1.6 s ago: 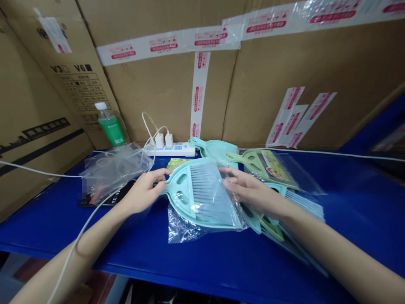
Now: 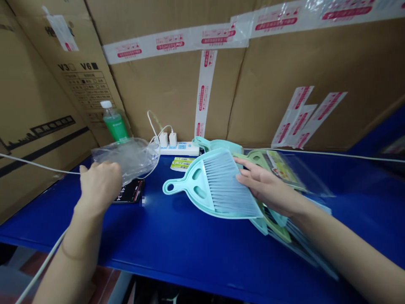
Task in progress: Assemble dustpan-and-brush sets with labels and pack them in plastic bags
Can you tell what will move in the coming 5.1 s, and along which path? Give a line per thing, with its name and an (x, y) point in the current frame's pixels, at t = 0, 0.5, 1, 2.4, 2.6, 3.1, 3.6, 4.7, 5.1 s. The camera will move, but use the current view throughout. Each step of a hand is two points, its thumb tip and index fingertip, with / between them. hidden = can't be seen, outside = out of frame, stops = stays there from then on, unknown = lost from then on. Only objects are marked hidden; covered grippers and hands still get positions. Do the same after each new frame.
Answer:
light blue dustpan: (216, 187) (218, 191) (217, 186) (221, 144) (218, 143) (228, 147) (233, 153) stops
light blue brush: (214, 184) (215, 188) (216, 180) (314, 206) stops
green dustpan: (271, 165) (271, 165) (271, 165) (271, 165) (271, 165) (288, 155) (286, 153) (277, 162) (277, 142)
green brush with grey bristles: (266, 161) (266, 161) (266, 161) (266, 161) (266, 161) (283, 154) (281, 153) (275, 160) (274, 140)
clear plastic bag: (296, 173) (296, 173) (296, 173) (296, 173) (296, 173) (326, 157) (317, 154) (293, 166) (288, 149)
yellow printed paper label: (280, 165) (280, 165) (280, 165) (280, 165) (280, 165) hidden hidden (304, 162) (308, 141)
left hand: (119, 164)/(114, 184) (191, 201)/(190, 175) (197, 202)/(200, 174) (205, 133)/(206, 132) (206, 132)/(207, 132) (216, 137)/(218, 136) (219, 144)/(226, 142) (255, 158)/(256, 150) (246, 137)/(255, 125)
right hand: (230, 175)/(222, 157) (231, 176)/(219, 160) (214, 221)/(214, 211) (279, 175)/(282, 182) (266, 170)/(271, 168) (285, 168)/(278, 173) (280, 162)/(270, 165) (290, 166)/(292, 163) (298, 151)/(289, 151)

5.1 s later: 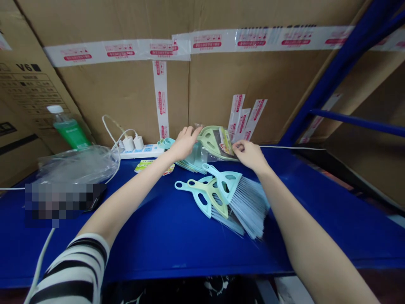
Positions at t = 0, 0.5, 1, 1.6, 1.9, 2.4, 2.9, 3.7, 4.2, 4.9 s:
light blue brush: (235, 189) (235, 189) (235, 189) (235, 189) (235, 189) (235, 189) (235, 189) (225, 190) (218, 181) (243, 183)
green dustpan: (216, 143) (189, 173) (154, 195) (153, 198) (152, 204) (145, 210) (144, 209) (141, 200) (141, 201) (148, 208)
green brush with grey bristles: (215, 141) (185, 170) (151, 192) (152, 195) (151, 200) (145, 205) (143, 205) (141, 197) (140, 198) (147, 205)
clear plastic bag: (220, 148) (192, 184) (164, 204) (161, 210) (160, 216) (155, 223) (155, 223) (147, 211) (146, 211) (156, 218)
yellow printed paper label: (225, 141) (192, 173) (155, 190) (163, 193) (168, 180) (141, 164) (135, 168) stops
bunch of blue and green brushes: (217, 200) (217, 200) (217, 200) (217, 200) (217, 200) (217, 200) (217, 200) (215, 208) (214, 206) (237, 203)
left hand: (194, 140)/(201, 129) (154, 173)/(163, 156) (126, 192)/(137, 175) (125, 193)/(136, 176) (124, 194)/(138, 179) (119, 197)/(135, 185) (118, 202)/(138, 187) (110, 195)/(133, 183) (112, 195)/(131, 183) (122, 201)/(143, 197)
right hand: (232, 149)/(228, 149) (206, 163)/(206, 164) (179, 178)/(184, 186) (180, 184)/(176, 177) (190, 167)/(183, 163) (155, 155)/(143, 154) (187, 172)/(189, 168) (194, 184)/(186, 180) (182, 190)/(179, 184) (200, 186)/(193, 181)

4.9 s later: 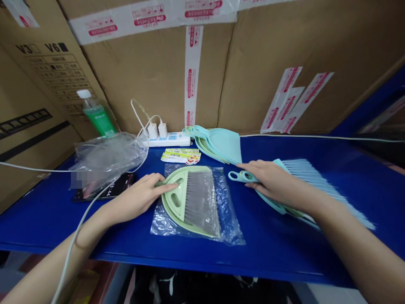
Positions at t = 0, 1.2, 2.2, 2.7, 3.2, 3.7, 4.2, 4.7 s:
light blue brush: (292, 177) (316, 192) (316, 192) (316, 192) (316, 192) (316, 192) hidden hidden
green dustpan: (190, 201) (203, 187) (206, 184) (205, 180) (243, 144) (236, 139) (229, 143) (229, 143)
green brush with grey bristles: (188, 197) (198, 180) (201, 180) (208, 177) (251, 161) (393, 148) (335, 189) (301, 187)
clear plastic bag: (198, 211) (206, 206) (106, 153) stops
bunch of blue and green brushes: (288, 201) (298, 198) (298, 198) (298, 198) (298, 198) (298, 198) (284, 194) (261, 192)
left hand: (157, 190)/(179, 187) (165, 196)/(181, 193) (149, 183)/(156, 157) (177, 187)/(185, 167) (215, 158)/(229, 134) (217, 134)/(223, 126) (256, 177)/(252, 167) (229, 183)/(236, 173)
right hand: (243, 179)/(232, 172) (219, 178)/(210, 169) (220, 176)/(209, 165) (220, 196)/(211, 186) (230, 175)/(238, 180) (366, 159)/(354, 177) (313, 200)/(307, 197) (272, 210)/(271, 187)

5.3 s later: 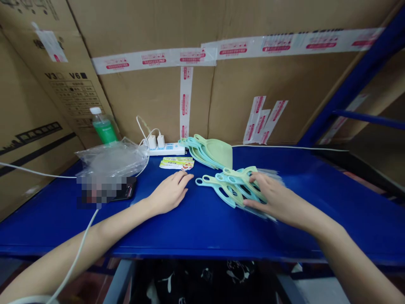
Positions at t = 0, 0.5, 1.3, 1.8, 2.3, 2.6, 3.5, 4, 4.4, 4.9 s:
left hand: (185, 187)/(194, 177) (178, 204)/(180, 207) (188, 208)/(181, 216) (190, 215)/(179, 223) (187, 208)/(176, 219) (187, 206)/(179, 214) (188, 207)/(183, 215) (187, 206)/(178, 216) (193, 218)/(181, 214) (197, 228)/(180, 218)
right hand: (239, 195)/(247, 189) (232, 181)/(244, 182) (192, 209)/(196, 211) (193, 216)/(198, 222) (191, 209)/(197, 218) (190, 211)/(197, 219) (190, 217)/(198, 225) (190, 217)/(197, 225) (185, 237)/(192, 225) (187, 222)/(195, 226)

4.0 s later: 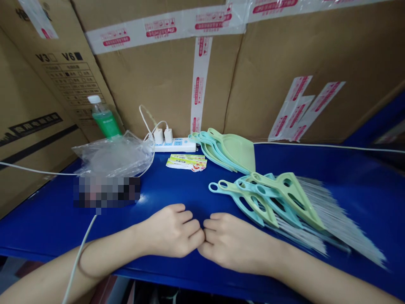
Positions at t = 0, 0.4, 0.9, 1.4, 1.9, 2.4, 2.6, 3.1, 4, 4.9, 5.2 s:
left hand: (200, 229)/(187, 237) (210, 251)/(190, 235) (215, 265)/(189, 240) (215, 267)/(190, 240) (214, 263)/(189, 237) (214, 263)/(188, 237) (214, 262)/(188, 238) (205, 232)/(186, 233) (205, 234)/(189, 235) (210, 244)/(190, 236) (200, 225)/(188, 233)
right hand: (203, 238)/(212, 250) (195, 266)/(205, 248) (199, 245)/(209, 251) (199, 245)/(208, 250) (199, 242)/(205, 246) (200, 245)/(208, 250) (199, 244)/(209, 250) (203, 234)/(212, 241) (206, 233)/(214, 239) (203, 232)/(213, 243) (206, 229)/(212, 240)

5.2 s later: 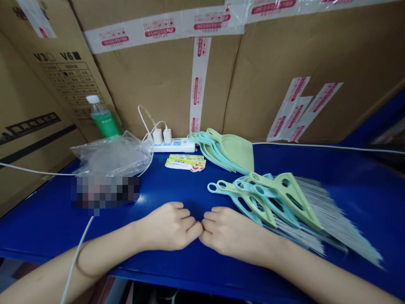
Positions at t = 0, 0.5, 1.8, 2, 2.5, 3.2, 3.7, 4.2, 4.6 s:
green brush with grey bristles: (299, 199) (299, 199) (299, 199) (299, 199) (299, 199) (299, 199) (299, 199) (334, 210) (330, 199)
left hand: (198, 226)/(187, 234) (198, 225)/(186, 234) (200, 229)/(187, 232) (198, 224)/(188, 231) (203, 232)/(188, 234) (205, 224)/(185, 229) (207, 215)/(187, 219) (213, 174)/(218, 161) (232, 161)/(239, 157)
right hand: (204, 229)/(210, 241) (204, 232)/(210, 242) (196, 245)/(210, 240) (197, 240)/(209, 237) (207, 225)/(213, 231) (244, 180)/(255, 188) (273, 186)/(283, 182) (286, 188)/(297, 192) (282, 176)/(278, 176)

